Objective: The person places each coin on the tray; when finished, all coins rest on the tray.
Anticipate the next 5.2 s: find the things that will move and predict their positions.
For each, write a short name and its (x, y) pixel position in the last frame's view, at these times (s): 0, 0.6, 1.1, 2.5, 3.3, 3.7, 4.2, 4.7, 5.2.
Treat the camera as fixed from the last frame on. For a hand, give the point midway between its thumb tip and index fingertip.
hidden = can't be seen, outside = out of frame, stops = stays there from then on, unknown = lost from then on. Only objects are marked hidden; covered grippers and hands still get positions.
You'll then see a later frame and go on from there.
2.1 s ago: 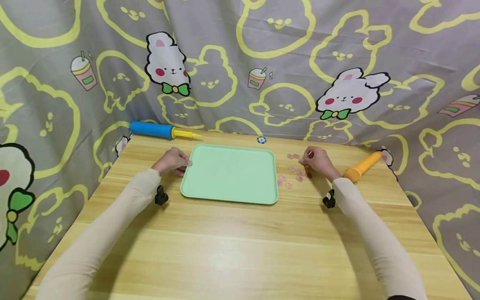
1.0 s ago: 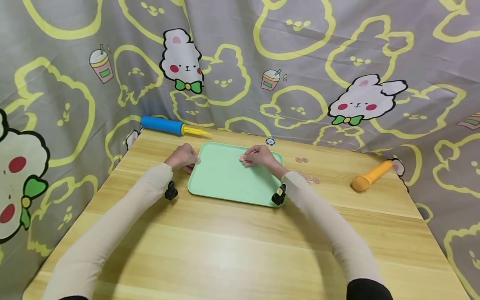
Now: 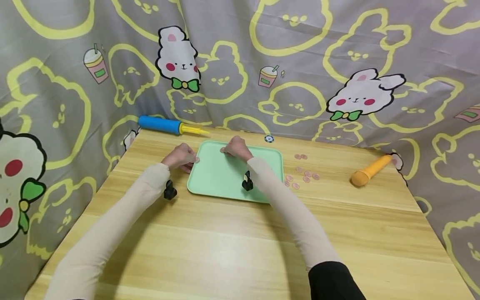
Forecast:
pink coin: (304, 157) (304, 157) hidden (304, 156) (302, 155) (281, 149) (247, 154) (228, 155) (224, 157)
right hand: (222, 153) (247, 146) (296, 147) (307, 155) (303, 153) (282, 148) (246, 155) (227, 155) (223, 157)

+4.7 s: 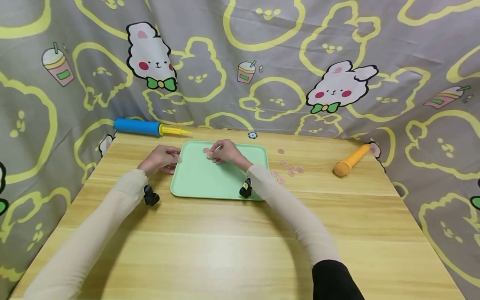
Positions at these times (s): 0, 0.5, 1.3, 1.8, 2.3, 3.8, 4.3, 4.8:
right hand: (209, 154) (206, 157) (207, 158) (219, 149) (251, 150) (271, 174) stops

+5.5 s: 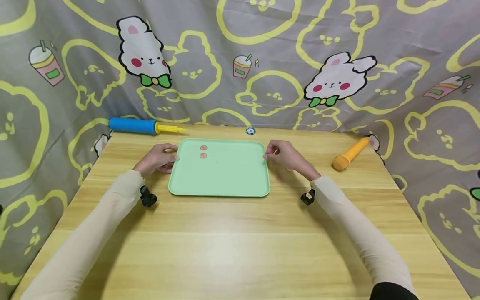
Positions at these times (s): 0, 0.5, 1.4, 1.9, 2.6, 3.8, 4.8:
pink coin: (266, 157) (238, 162) (209, 161) (204, 163) (201, 164) (207, 162) (207, 162)
right hand: (267, 157) (236, 163) (208, 162) (206, 164) (198, 155) (216, 170) (267, 147)

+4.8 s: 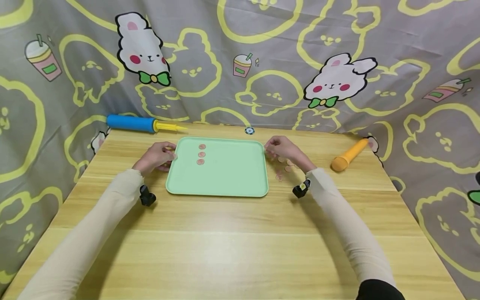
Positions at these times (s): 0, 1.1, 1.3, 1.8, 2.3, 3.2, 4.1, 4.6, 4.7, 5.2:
pink coin: hidden (279, 148) (279, 148) (280, 148) (280, 147) (247, 142) (210, 167) stops
left hand: (175, 151) (178, 152) (180, 152) (182, 151) stops
right hand: (266, 147) (279, 148) (279, 148) (280, 148) (282, 148) (245, 142) (209, 167) (210, 170) stops

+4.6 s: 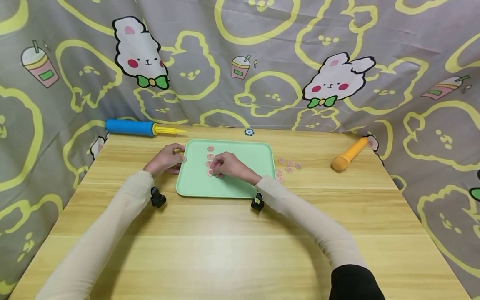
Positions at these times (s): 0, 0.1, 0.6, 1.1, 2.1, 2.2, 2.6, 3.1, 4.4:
right hand: (210, 173) (210, 173) (210, 173) (211, 172) (229, 156) (233, 155) (251, 150) (271, 149) (283, 163)

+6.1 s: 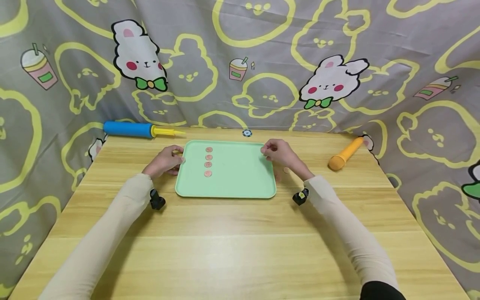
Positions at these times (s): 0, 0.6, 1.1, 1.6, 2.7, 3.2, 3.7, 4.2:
pink coin: (264, 150) (242, 164) (225, 173) (213, 179) (207, 183) stops
right hand: (263, 151) (240, 165) (224, 174) (211, 183) (210, 184) (220, 182) (236, 181) (252, 170)

